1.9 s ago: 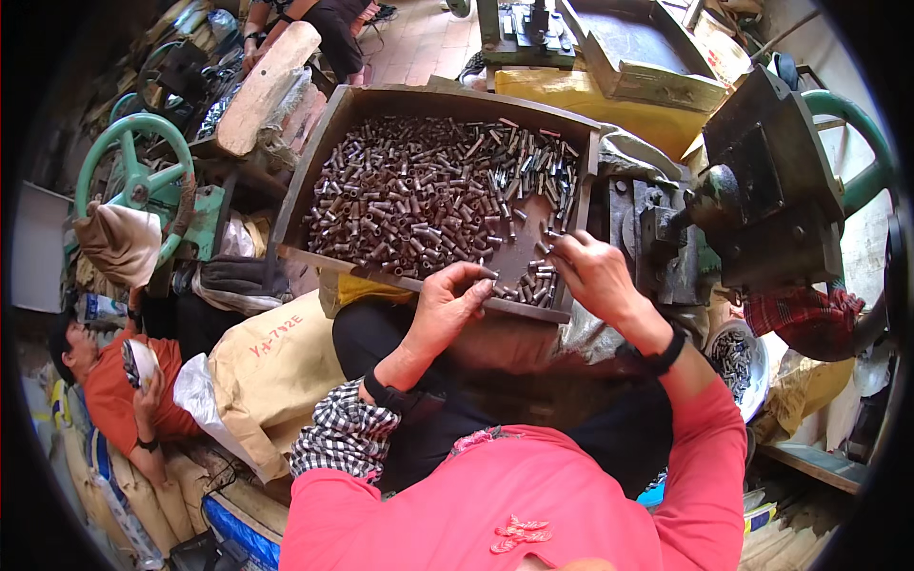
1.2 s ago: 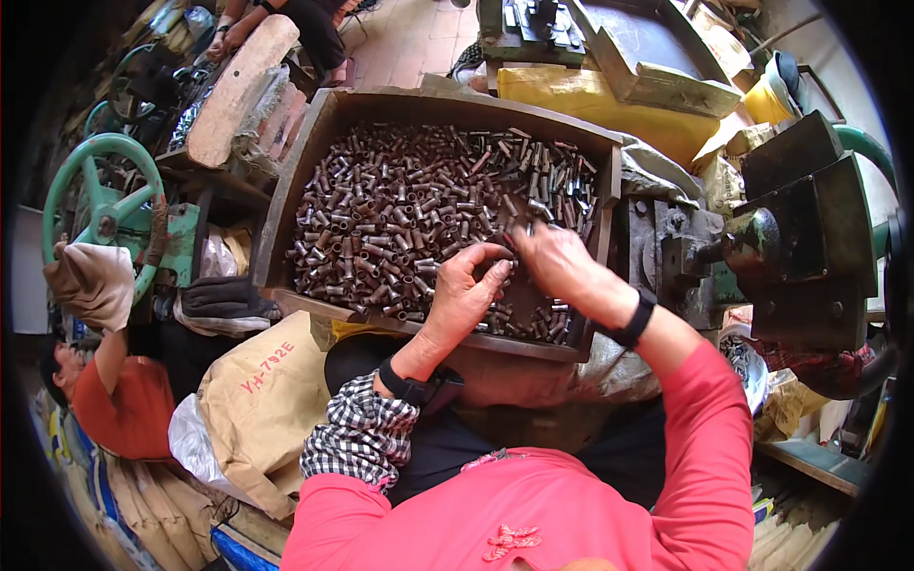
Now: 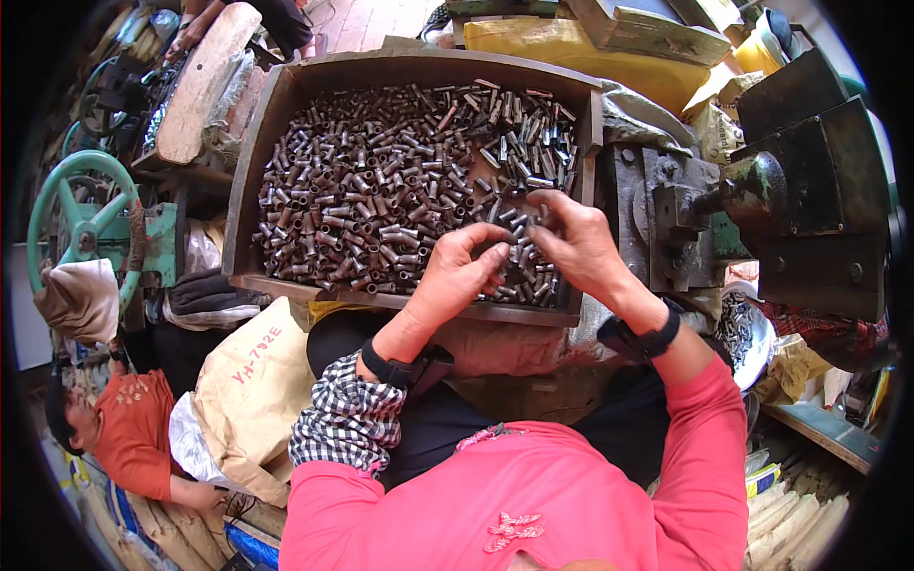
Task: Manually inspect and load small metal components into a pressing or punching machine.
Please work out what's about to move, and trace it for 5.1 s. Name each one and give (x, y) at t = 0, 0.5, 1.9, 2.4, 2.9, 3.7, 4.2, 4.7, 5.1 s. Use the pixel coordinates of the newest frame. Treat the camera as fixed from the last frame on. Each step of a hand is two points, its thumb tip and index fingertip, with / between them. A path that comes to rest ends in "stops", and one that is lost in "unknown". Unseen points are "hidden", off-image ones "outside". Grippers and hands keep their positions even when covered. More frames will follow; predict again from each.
small metal pin with sleeve: hidden (540, 241) (471, 205) hidden hidden hidden hidden hidden hidden
left hand: (506, 252)/(510, 244) (519, 238)/(527, 234) (468, 209)/(474, 191) (498, 268)/(497, 257) (493, 225)/(498, 198) (500, 247)/(488, 232) (493, 246)/(487, 234) (500, 234)/(514, 215) (508, 236)/(508, 217)
right hand: (540, 230)/(540, 210) (563, 231)/(559, 233) (548, 191)/(545, 182) (560, 249)/(576, 240) (559, 245)/(552, 227) (565, 234)/(567, 233) (564, 236)/(565, 231) (574, 230)/(572, 227) (573, 232)/(570, 229)

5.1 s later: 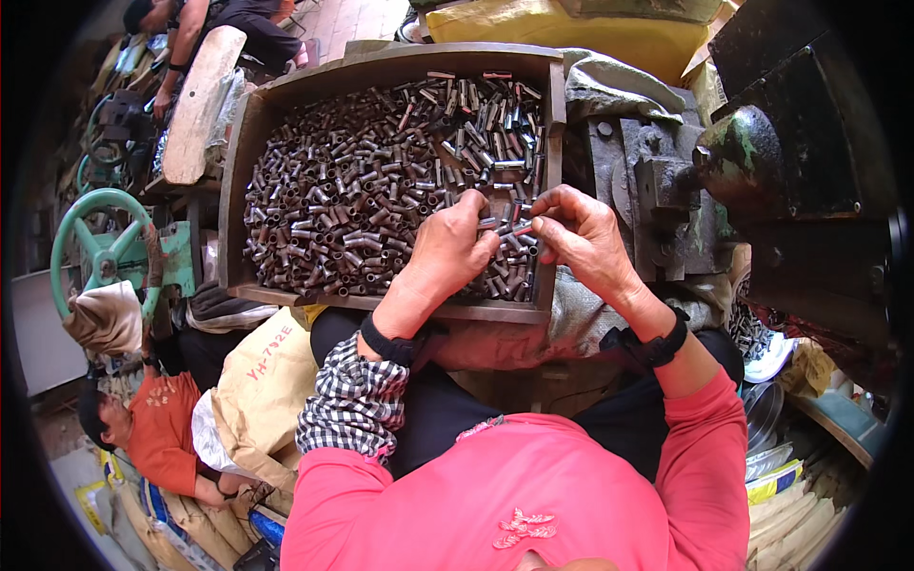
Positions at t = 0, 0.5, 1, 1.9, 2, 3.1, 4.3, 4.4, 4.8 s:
small metal pin with sleeve: hidden (481, 216) (474, 217) (473, 221) (474, 223) hidden (465, 228) (467, 230) (482, 242)
small shiny metal pin: (524, 228) (518, 224) (525, 222) (513, 231) (513, 231) hidden (479, 222) (482, 224) (495, 234)
short metal sleeve: (488, 224) (496, 227) (505, 230) (504, 231) (505, 231) hidden hidden hidden hidden
short metal sleeve: hidden hidden hidden hidden hidden (472, 205) (494, 229) (497, 231) (506, 244)
left hand: (480, 229)/(478, 208) (498, 227)/(500, 218) (492, 229)/(499, 221) (495, 225)/(499, 226) (496, 227)/(501, 227) (468, 230)/(469, 215) (497, 235)/(499, 225) (499, 237)/(500, 226) (508, 251)/(507, 234)
right hand: (538, 222)/(537, 218) (535, 218)/(535, 220) (543, 212)/(541, 216) (532, 223)/(533, 228) (531, 223)/(533, 229) (527, 210)/(538, 199) (536, 224)/(531, 233) stops

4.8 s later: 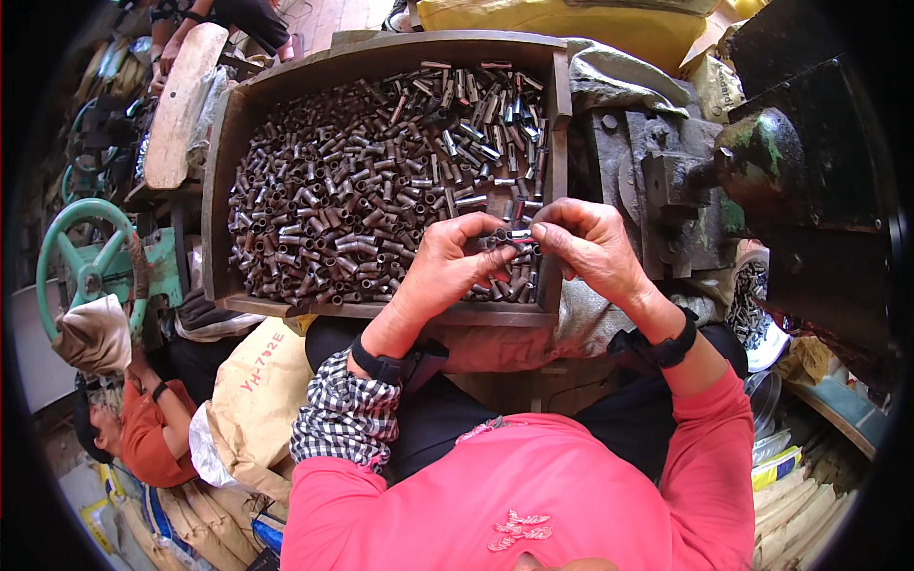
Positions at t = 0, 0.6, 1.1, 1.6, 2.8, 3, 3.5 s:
small metal pin with sleeve: (484, 243) (451, 224) (460, 228) (474, 236) hidden hidden hidden
small shiny metal pin: (498, 234) (468, 218) (476, 221) (491, 234) hidden hidden hidden
small shiny metal pin: (521, 234) (520, 230) (517, 233) (519, 244) (624, 161) (634, 183) (639, 181)
left hand: (512, 252)/(510, 233) (488, 230)/(493, 221) (498, 231)/(504, 224) (513, 252)/(512, 248) (613, 163)/(605, 163) (618, 181)/(613, 181) (642, 183)/(636, 176)
right hand: (543, 225)/(538, 233) (540, 228)/(533, 235) (537, 228)/(534, 237) (535, 243)/(534, 245) unknown

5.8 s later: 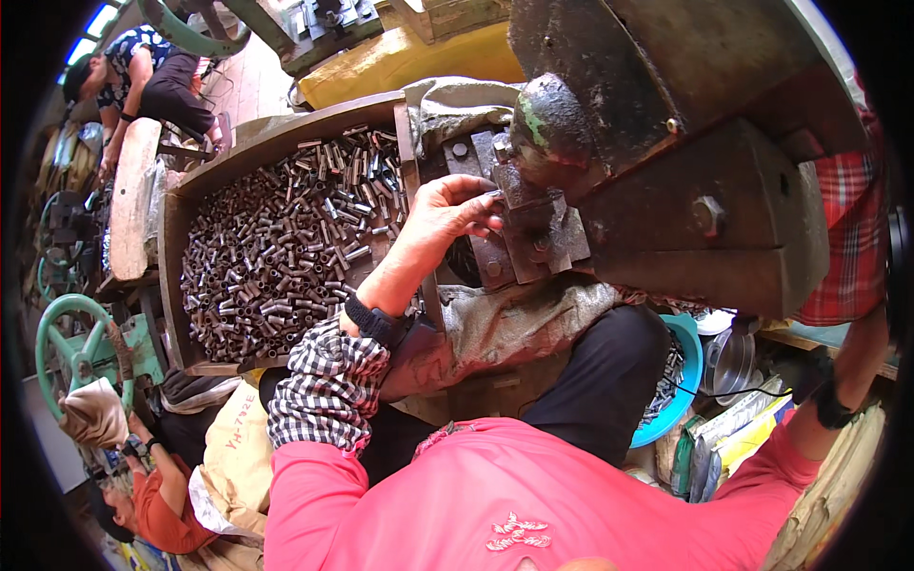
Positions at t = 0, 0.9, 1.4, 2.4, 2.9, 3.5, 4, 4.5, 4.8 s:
left hand: (490, 197)/(494, 192) (362, 290)/(359, 269) (388, 269)/(373, 267) (379, 274)/(368, 265) (371, 279)/(366, 267) (370, 260)/(361, 256) (370, 255)/(377, 251) (384, 262)/(383, 255) (384, 266)/(378, 255)

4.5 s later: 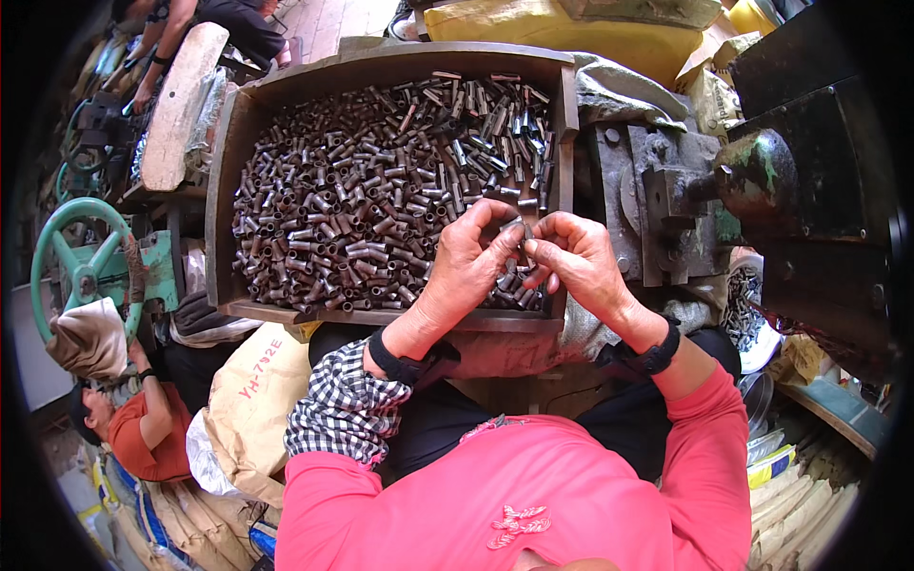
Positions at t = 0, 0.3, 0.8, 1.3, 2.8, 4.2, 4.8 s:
small shiny metal pin: (526, 243) (524, 250) (527, 253) (530, 227) (531, 224) (480, 211) hidden
left hand: (520, 230)/(515, 221) (520, 234)/(511, 219) (500, 217)/(497, 208) (497, 224)/(507, 214) (508, 229)/(514, 224) (465, 220)/(475, 199) (482, 265)/(472, 251)
right hand: (532, 244)/(527, 247) (529, 244)/(525, 244) (536, 254)/(528, 240) (551, 226)/(548, 217) (556, 214)/(548, 214) (530, 208)/(532, 200) (520, 231)/(517, 224)

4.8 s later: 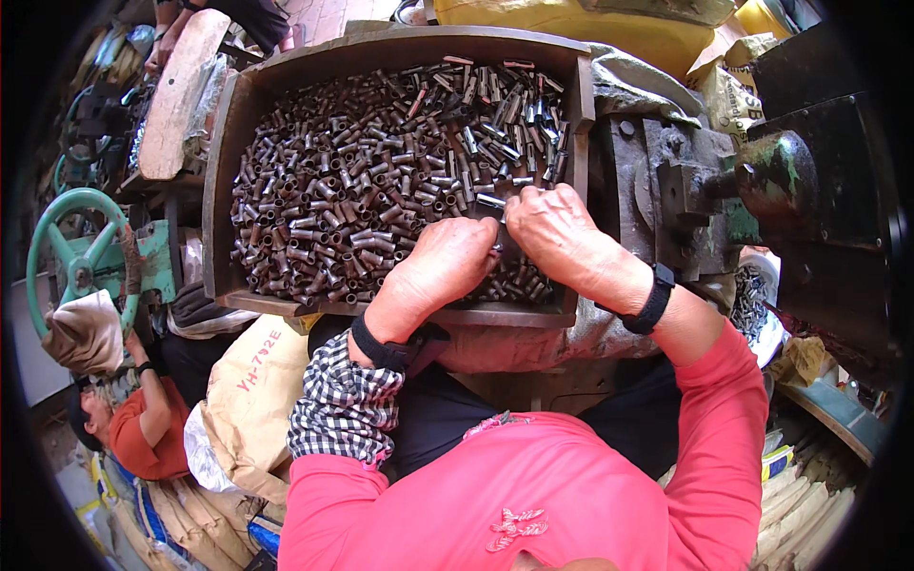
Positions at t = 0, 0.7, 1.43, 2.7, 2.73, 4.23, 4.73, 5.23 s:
small shiny metal pin: hidden hidden (497, 211) hidden hidden (485, 205) (480, 197) (485, 202)
small metal pin with sleeve: hidden (535, 234) (534, 223) (493, 212) (479, 202) (495, 209) (491, 200) (499, 207)
left hand: (491, 257)/(481, 242) (518, 247)/(520, 240) (513, 217)/(520, 211) (493, 225)/(502, 210) (485, 218)/(494, 205) (501, 219)/(508, 214) (499, 208)/(504, 199) (510, 213)/(510, 208)
right hand: (531, 222)/(528, 216) (558, 224)/(554, 215) (561, 218)/(557, 212) (534, 180)/(536, 174) (533, 172)/(534, 166) (558, 229)/(551, 228) (555, 223)/(548, 229) (568, 212)/(559, 215)

